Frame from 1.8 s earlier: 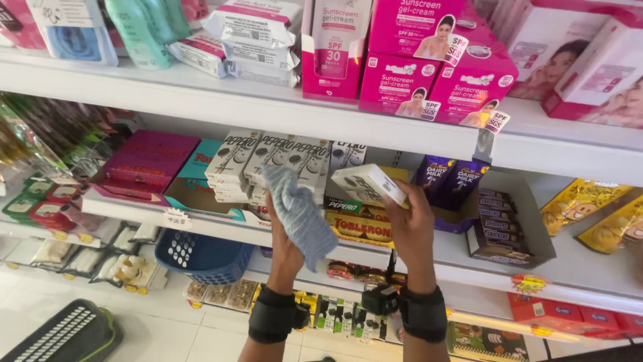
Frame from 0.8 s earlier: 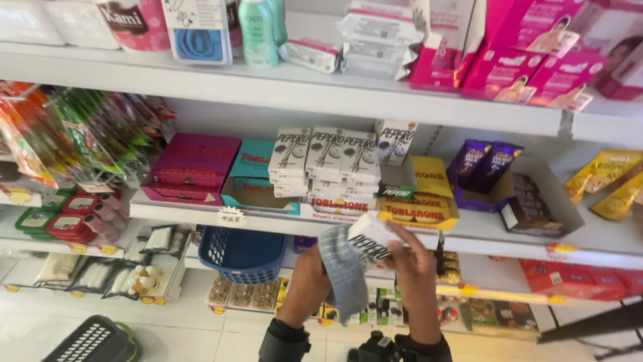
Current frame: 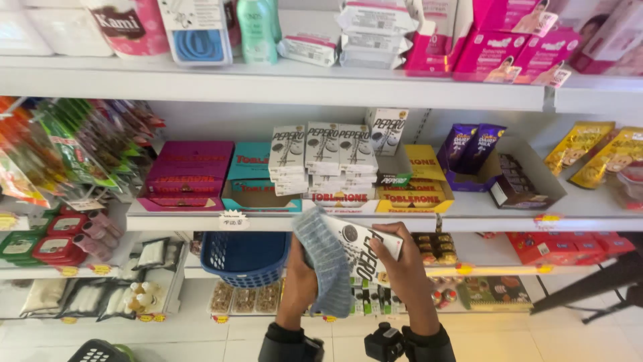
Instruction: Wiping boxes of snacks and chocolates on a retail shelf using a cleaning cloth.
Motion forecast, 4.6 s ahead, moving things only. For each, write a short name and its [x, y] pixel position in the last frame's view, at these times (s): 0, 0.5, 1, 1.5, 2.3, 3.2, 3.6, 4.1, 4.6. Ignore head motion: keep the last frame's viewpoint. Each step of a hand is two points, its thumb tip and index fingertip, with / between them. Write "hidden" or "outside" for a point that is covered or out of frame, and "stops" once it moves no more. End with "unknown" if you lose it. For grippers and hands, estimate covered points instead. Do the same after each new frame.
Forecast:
blue striped cleaning cloth: [327, 259] [322, 260] [324, 264] [320, 269] [291, 263] [339, 271] [364, 256] [371, 258] [300, 224]
white Pepero box: [364, 248] [342, 247] [347, 243] [348, 249] [331, 282] [354, 221] [374, 217] [377, 202] [315, 174]
left hand: [336, 254]/[311, 219] [323, 246]/[309, 217] [326, 259]/[328, 244] [323, 267]/[323, 249] [295, 258]/[297, 242] [349, 275]/[345, 244] [370, 261]/[367, 233] [372, 258]/[372, 245] [300, 222]/[292, 202]
right hand: [373, 240]/[375, 232] [339, 264]/[349, 249] [353, 257]/[374, 222] [357, 254]/[373, 233] [350, 280]/[347, 260] [373, 256]/[381, 227] [397, 249]/[401, 219] [403, 238]/[401, 206] [338, 198]/[337, 173]

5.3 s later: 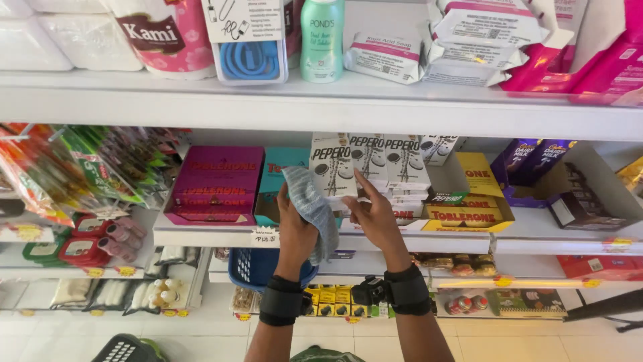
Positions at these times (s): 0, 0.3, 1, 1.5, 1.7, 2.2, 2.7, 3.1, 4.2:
blue striped cleaning cloth: [311, 211] [313, 209] [307, 203] [395, 216] [447, 226] [471, 187] [445, 169] [458, 171] [389, 264]
white Pepero box: [439, 149] [439, 149] [439, 149] [439, 149] [439, 149] [439, 149] [422, 129] [448, 126] hidden
left hand: [322, 210]/[306, 184] [316, 201]/[306, 180] [310, 198]/[300, 173] [401, 221]/[392, 192] [455, 227]/[453, 206] [479, 170]/[475, 157] [448, 141]/[440, 131] [456, 161]/[450, 149] [393, 255]/[387, 229]
right hand: [345, 200]/[356, 170] [343, 195]/[355, 166] [352, 189]/[362, 162] [412, 214]/[406, 194] [444, 219]/[448, 196] [469, 165]/[468, 151] [453, 138]/[450, 127] [467, 144]/[466, 126] [412, 261]/[408, 244]

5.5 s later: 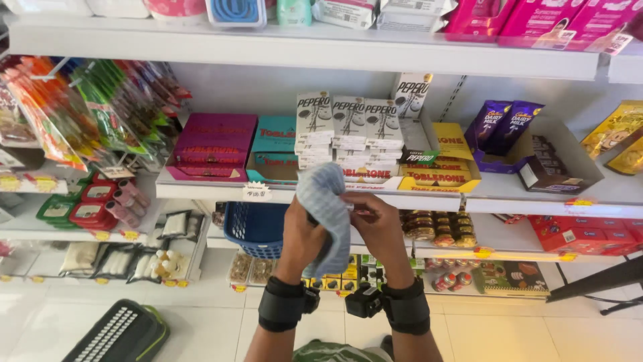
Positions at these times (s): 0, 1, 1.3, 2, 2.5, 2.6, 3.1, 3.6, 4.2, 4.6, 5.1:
blue striped cleaning cloth: [327, 216] [317, 226] [317, 233] [296, 212] [321, 210] [323, 213] [329, 219] [334, 205] [372, 195] [412, 201] [404, 190]
white Pepero box: hidden [348, 214] [347, 212] [329, 221] [341, 204] [342, 208] [367, 199] [371, 187] [395, 182] [418, 155] [399, 152]
left hand: [335, 213]/[322, 182] [315, 219]/[319, 204] [316, 219]/[315, 203] [296, 196]/[285, 177] [304, 201]/[306, 180] [304, 204]/[307, 182] [317, 218]/[326, 190] [332, 200]/[321, 172] [378, 195]/[346, 168] [423, 202]/[395, 170] [407, 203]/[395, 163]
right hand: [347, 213]/[345, 198] [347, 231]/[351, 192] [348, 228]/[348, 190] [338, 238]/[337, 201] [342, 229]/[344, 200] [345, 223]/[345, 197] [378, 201]/[392, 177] [391, 201]/[392, 182] [408, 207]/[410, 175] [431, 183]/[433, 156] [413, 179]/[413, 156]

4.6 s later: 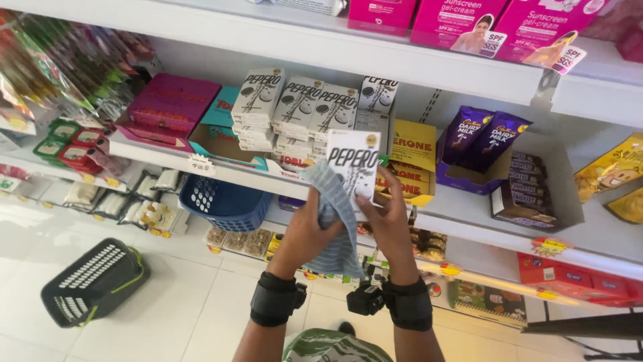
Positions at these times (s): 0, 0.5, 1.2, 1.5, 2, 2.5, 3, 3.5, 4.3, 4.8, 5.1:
blue striped cleaning cloth: [334, 219] [320, 207] [276, 185] [269, 181] [266, 176] [234, 155] [232, 148] [234, 158] [322, 202] [348, 193] [351, 185]
white Pepero box: [353, 169] [331, 163] [300, 136] [293, 131] [290, 126] [294, 120] [292, 111] stops
left hand: [344, 223]/[324, 181] [324, 221]/[314, 176] [275, 187]/[282, 160] [264, 174]/[270, 151] [262, 163]/[260, 147] [241, 143]/[226, 117] [222, 131]/[215, 110] [224, 141]/[229, 129] [315, 180]/[322, 162] [342, 161]/[347, 151] [352, 150]/[354, 153]
right hand: [355, 204]/[370, 172] [343, 194]/[355, 168] [314, 168]/[331, 147] [299, 163]/[317, 137] [293, 156]/[311, 134] [299, 151]/[317, 134] [295, 149]/[316, 130] [292, 155]/[315, 131] [360, 172]/[368, 160] [363, 174]/[370, 160] [372, 162]/[373, 149]

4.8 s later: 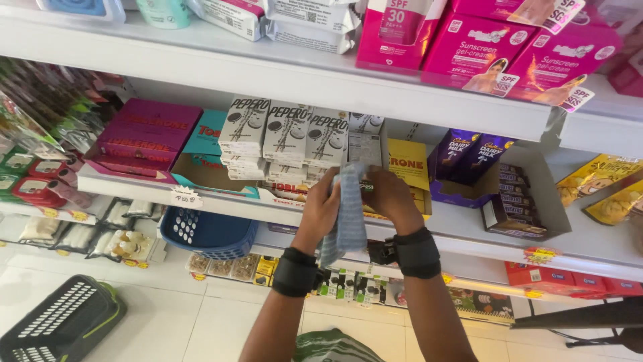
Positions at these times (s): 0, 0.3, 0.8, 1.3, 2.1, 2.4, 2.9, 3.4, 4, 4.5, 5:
blue striped cleaning cloth: [348, 213] [351, 206] [368, 184] [370, 188] [374, 214] [372, 209] [365, 216] [343, 212] [315, 225] [272, 252] [238, 243]
white Pepero box: [365, 149] [365, 149] hidden hidden [361, 146] [364, 145] [376, 138] [372, 164] [318, 187] [271, 213] [220, 233]
left hand: [340, 182]/[343, 171] [349, 170]/[350, 172] [369, 150]/[367, 149] [375, 154]/[375, 155] [386, 179]/[377, 173] [386, 184]/[375, 177] [372, 189]/[363, 177] [291, 185]/[318, 175] [320, 223]/[313, 204] [274, 234]/[275, 220] [244, 259]/[255, 227]
right hand: [359, 191]/[364, 176] [368, 178]/[368, 165] [387, 141]/[379, 139] [405, 120]/[409, 118] [375, 141]/[375, 130] [373, 144]/[380, 136] [401, 119]/[409, 113] [402, 192]/[405, 171] [333, 215]/[348, 185] [297, 227]/[310, 199] [246, 270]/[268, 203]

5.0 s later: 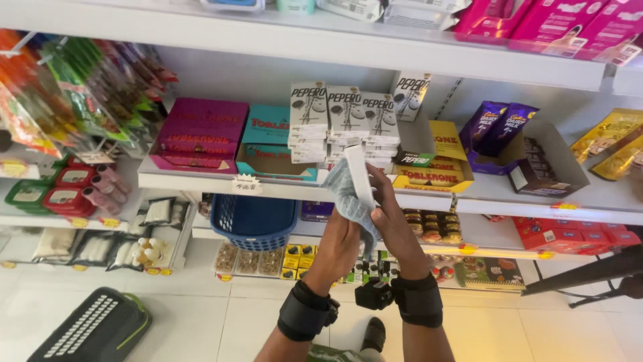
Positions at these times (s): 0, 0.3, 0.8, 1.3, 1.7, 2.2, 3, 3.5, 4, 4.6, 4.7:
blue striped cleaning cloth: [350, 199] [338, 205] [338, 205] [331, 181] [332, 202] [325, 202] [331, 207] [330, 215] [346, 218] [366, 210] [373, 208]
white Pepero box: [360, 179] [375, 186] [365, 194] [361, 210] [361, 207] [353, 208] [354, 199] [358, 194] [371, 173] [383, 184] [389, 184]
left hand: [358, 212]/[362, 185] [370, 227]/[371, 195] [353, 214]/[341, 188] [336, 182]/[328, 156] [336, 179]/[331, 159] [334, 191]/[334, 175] [331, 192]/[328, 167] [325, 197]/[328, 177] [351, 213]/[342, 187] [370, 215]/[359, 184] [377, 210]/[366, 181]
right hand: [378, 212]/[366, 166] [396, 198]/[373, 182] [395, 196]/[386, 176] [380, 201]/[375, 170] [380, 198]/[376, 167] [369, 197]/[365, 170] [375, 192]/[362, 171] [385, 190]/[378, 169] [381, 182]/[395, 157] [384, 201]/[377, 188] [395, 194]/[375, 187]

